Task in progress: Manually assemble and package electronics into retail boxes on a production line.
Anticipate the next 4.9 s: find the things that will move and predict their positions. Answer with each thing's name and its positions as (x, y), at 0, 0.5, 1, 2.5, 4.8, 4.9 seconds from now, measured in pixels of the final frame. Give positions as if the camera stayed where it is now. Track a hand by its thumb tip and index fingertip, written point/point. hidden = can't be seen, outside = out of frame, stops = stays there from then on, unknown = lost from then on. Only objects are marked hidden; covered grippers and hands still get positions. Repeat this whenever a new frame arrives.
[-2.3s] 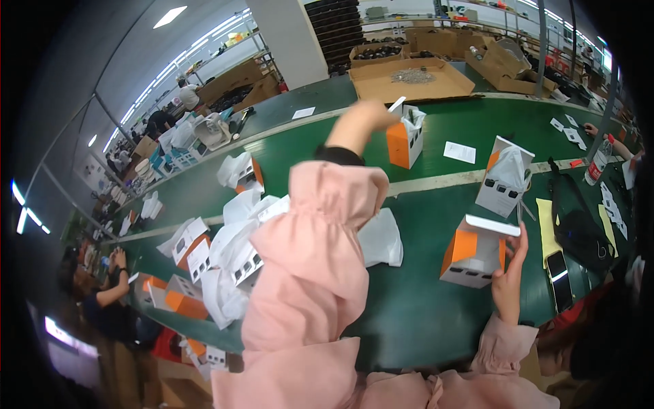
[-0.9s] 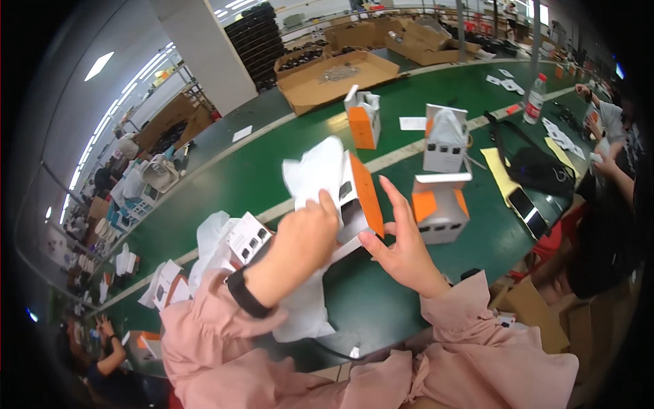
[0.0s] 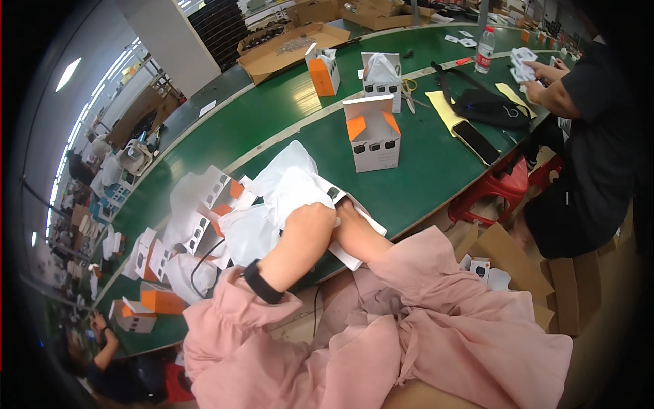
open orange and white box: (342, 210) (347, 212) (326, 218) (226, 210) (355, 189) (351, 188)
white foam bag: (298, 192) (310, 204) (282, 193) (178, 207) stops
white foam bag: (284, 164) (284, 164) (284, 164) (284, 164) (306, 168) (296, 163)
small white manual: hidden hidden hidden (299, 101) (216, 151) (216, 151)
left hand: (323, 226)/(323, 225) (334, 231)/(333, 229) (318, 263)/(303, 209) (232, 252)/(184, 211) (318, 182)/(306, 156) (275, 162)/(271, 156)
right hand: (330, 234)/(329, 217) (327, 221)/(321, 218) (335, 232)/(324, 217) (298, 153)/(329, 128) (352, 231)/(365, 169) (348, 225)/(363, 166)

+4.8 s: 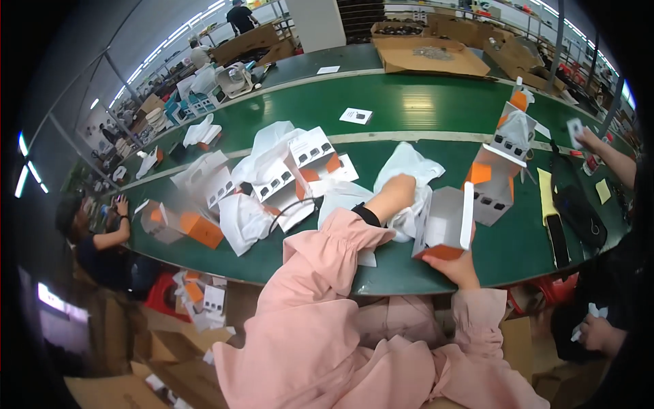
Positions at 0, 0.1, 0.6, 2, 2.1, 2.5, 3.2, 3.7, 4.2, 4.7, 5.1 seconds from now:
open orange and white box: (445, 225) (441, 225) (451, 220) (445, 223) (447, 227) (449, 242) (424, 213) (421, 219) (419, 216) (427, 206) (427, 206)
white foam bag: (268, 143) (268, 143) (268, 143) (270, 144) (268, 137) (293, 143) (239, 203) (225, 202) (225, 197) (245, 200) (245, 200)
white foam bag: (409, 179) (409, 173) (360, 262) hidden hidden hidden hidden hidden hidden hidden hidden
white foam bag: (345, 204) (345, 204) (343, 288) hidden hidden hidden hidden hidden hidden hidden hidden
white foam wrapping bag: (243, 220) (243, 220) (243, 220) hidden hidden hidden hidden (242, 229) (245, 221) (221, 228) (221, 228)
orange and white retail box: (280, 187) (280, 187) (280, 187) (280, 187) (280, 187) (280, 187) (280, 187) (280, 187) (280, 187) (278, 182) (325, 228)
left hand: (414, 199)/(413, 168) (391, 161)/(388, 152) (361, 260)/(356, 240) (252, 146)/(254, 141) (246, 126)/(246, 120) (279, 139)/(277, 131) (247, 219)/(244, 213) (218, 218)/(213, 209) (224, 213)/(227, 207) (266, 181)/(265, 174) (283, 226)/(290, 207)
right hand: (426, 264)/(465, 213) (424, 256)/(463, 209) (439, 244)/(466, 221) (432, 256)/(467, 215) (433, 262)/(465, 222) (437, 272)/(441, 250) (410, 254)/(450, 193) (408, 251)/(447, 193) (411, 242)/(448, 192) (431, 249)/(468, 211) (427, 283)/(447, 274)

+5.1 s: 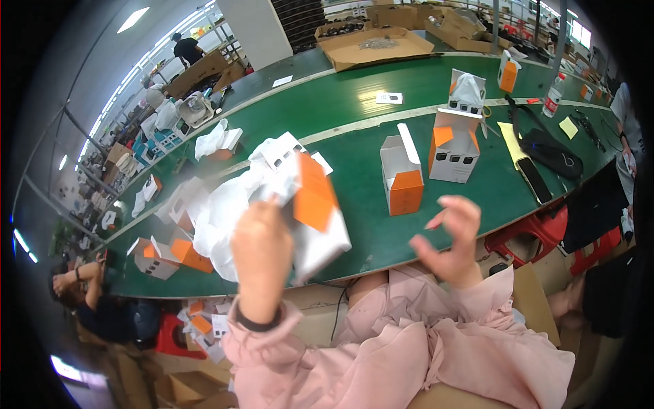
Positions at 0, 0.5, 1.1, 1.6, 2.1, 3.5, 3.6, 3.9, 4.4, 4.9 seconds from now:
open orange and white box: (402, 174) (402, 174) (402, 174) (402, 174) (402, 174) (402, 174) (402, 174) (402, 174) (405, 174) (478, 173)
white foam wrapping bag: (212, 249) (212, 249) (212, 249) (212, 249) (212, 249) (283, 219) (290, 224) stops
orange and white retail box: (312, 215) (497, 219) (499, 134) (501, 132) (501, 132) hidden hidden hidden hidden hidden
orange and white retail box: (283, 153) (279, 163) (270, 135) (446, 212) (517, 170) hidden hidden hidden hidden hidden
small coiled black cable: hidden hidden hidden hidden hidden hidden hidden (400, 188) (405, 185) (448, 183)
left hand: (272, 222)/(274, 203) (280, 177)/(263, 158) (268, 152)/(260, 144) (426, 231)/(406, 172) (413, 294)/(413, 289) unknown
right hand: (419, 240)/(435, 221) (515, 248)/(528, 224) (506, 157)/(541, 147) (428, 249)/(480, 230) (511, 195)/(544, 183) (292, 267)/(273, 255) (320, 265)/(300, 257) (402, 207)/(438, 169) (417, 220)/(442, 162) (481, 204)/(521, 175)

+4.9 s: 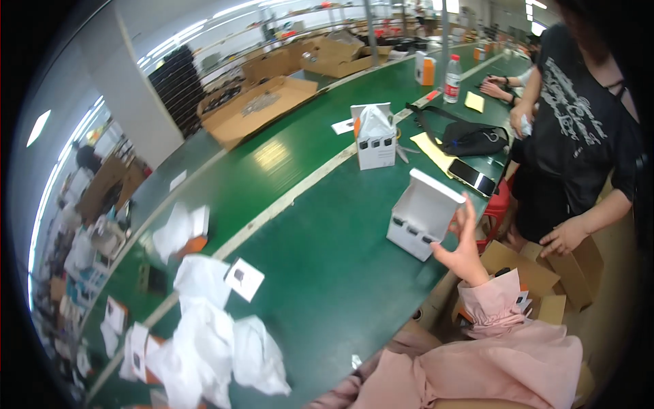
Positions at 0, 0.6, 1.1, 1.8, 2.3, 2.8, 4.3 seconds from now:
open orange and white box: (423, 217) (422, 210) (389, 250) (333, 306) (357, 330) (346, 313) (368, 177)
small coiled black cable: (397, 247) (440, 218) (403, 258) hidden hidden hidden (398, 189)
green portable speaker: (152, 278) hidden hidden hidden hidden hidden (194, 237)
right hand: (437, 244)/(467, 192) (446, 231)/(448, 185) (416, 270)/(413, 222) (357, 278)/(341, 267) (365, 301)/(350, 293) (364, 305)/(357, 301) (421, 193)/(430, 176)

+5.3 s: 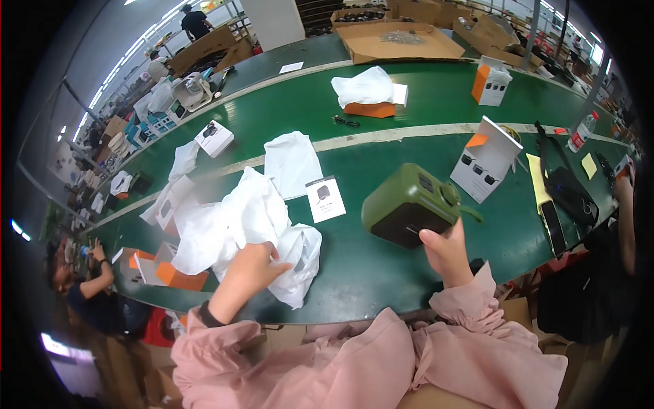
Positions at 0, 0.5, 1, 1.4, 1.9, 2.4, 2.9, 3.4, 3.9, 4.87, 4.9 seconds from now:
white foam wrapping bag: (294, 262) (352, 295) (332, 256) (335, 266) (346, 281) (371, 279) (380, 284) (424, 248) (504, 227) (518, 234) (521, 237)
green portable speaker: (411, 207) (379, 244) (371, 246) (370, 239) (340, 237) (368, 250) (385, 275) (433, 248) (506, 230) (522, 237) (525, 240)
orange and white retail box: (374, 103) (374, 103) (374, 103) (374, 103) (374, 103) (374, 103) (374, 103) (374, 103) (439, 100) (443, 194) (450, 198)
white foam bag: (362, 87) (362, 87) (362, 87) (362, 87) (362, 87) (362, 87) (362, 87) (362, 87) (447, 79) (457, 154) (466, 152)
left hand: (286, 257)/(272, 255) (335, 272)/(354, 253) (329, 260)/(340, 225) (328, 264)/(323, 256) (335, 267)/(324, 229) (344, 261)/(338, 227) (368, 276)/(376, 263) (402, 144)/(398, 124) (430, 113)/(431, 80) (417, 188)/(442, 153) (426, 189)/(449, 154)
right hand: (422, 233)/(434, 185) (393, 291)/(411, 200) (382, 272)/(389, 226) (379, 265)/(385, 215) (372, 291)/(382, 232) (386, 262)/(388, 262) (377, 295)/(401, 231) (422, 257)/(433, 228) (488, 239)/(513, 216) (517, 241)/(518, 228) (518, 237)/(519, 224)

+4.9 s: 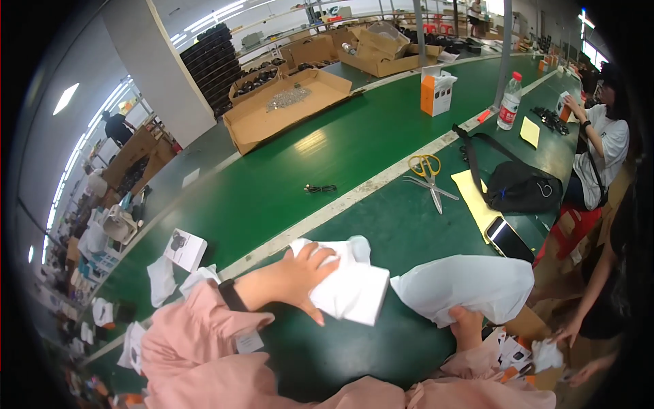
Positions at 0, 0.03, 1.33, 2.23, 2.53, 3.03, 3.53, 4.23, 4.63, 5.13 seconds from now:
white foam wrapping bag: (465, 288) (469, 291) (494, 283) (468, 302) (409, 370) (365, 395) outside (347, 390) (330, 369) (319, 138)
green portable speaker: (472, 288) (476, 291) (501, 283) (481, 303) (423, 371) (377, 396) outside (349, 390) (347, 364) (322, 144)
orange and white retail box: (353, 291) (360, 295) (338, 292) (344, 356) (350, 389) (340, 378) (329, 366) (335, 376) (329, 367) (320, 156)
white foam bag: (332, 268) (339, 266) (296, 360) (244, 385) stops
left hand: (324, 293)/(341, 242) (332, 295)/(348, 241) (269, 320)/(282, 288) (331, 319)/(339, 307) (329, 368)/(319, 324) (327, 396)/(321, 351) (304, 387)/(305, 344) (314, 391)/(294, 330) (336, 400)/(313, 355) (322, 170)/(300, 156)
right hand: (462, 304)/(467, 274) (462, 300)/(467, 271) (480, 320)/(481, 269) (469, 343)/(456, 280) outside/(377, 362) outside/(343, 385) outside outside/(363, 389) outside/(412, 393) (431, 300)/(429, 290)

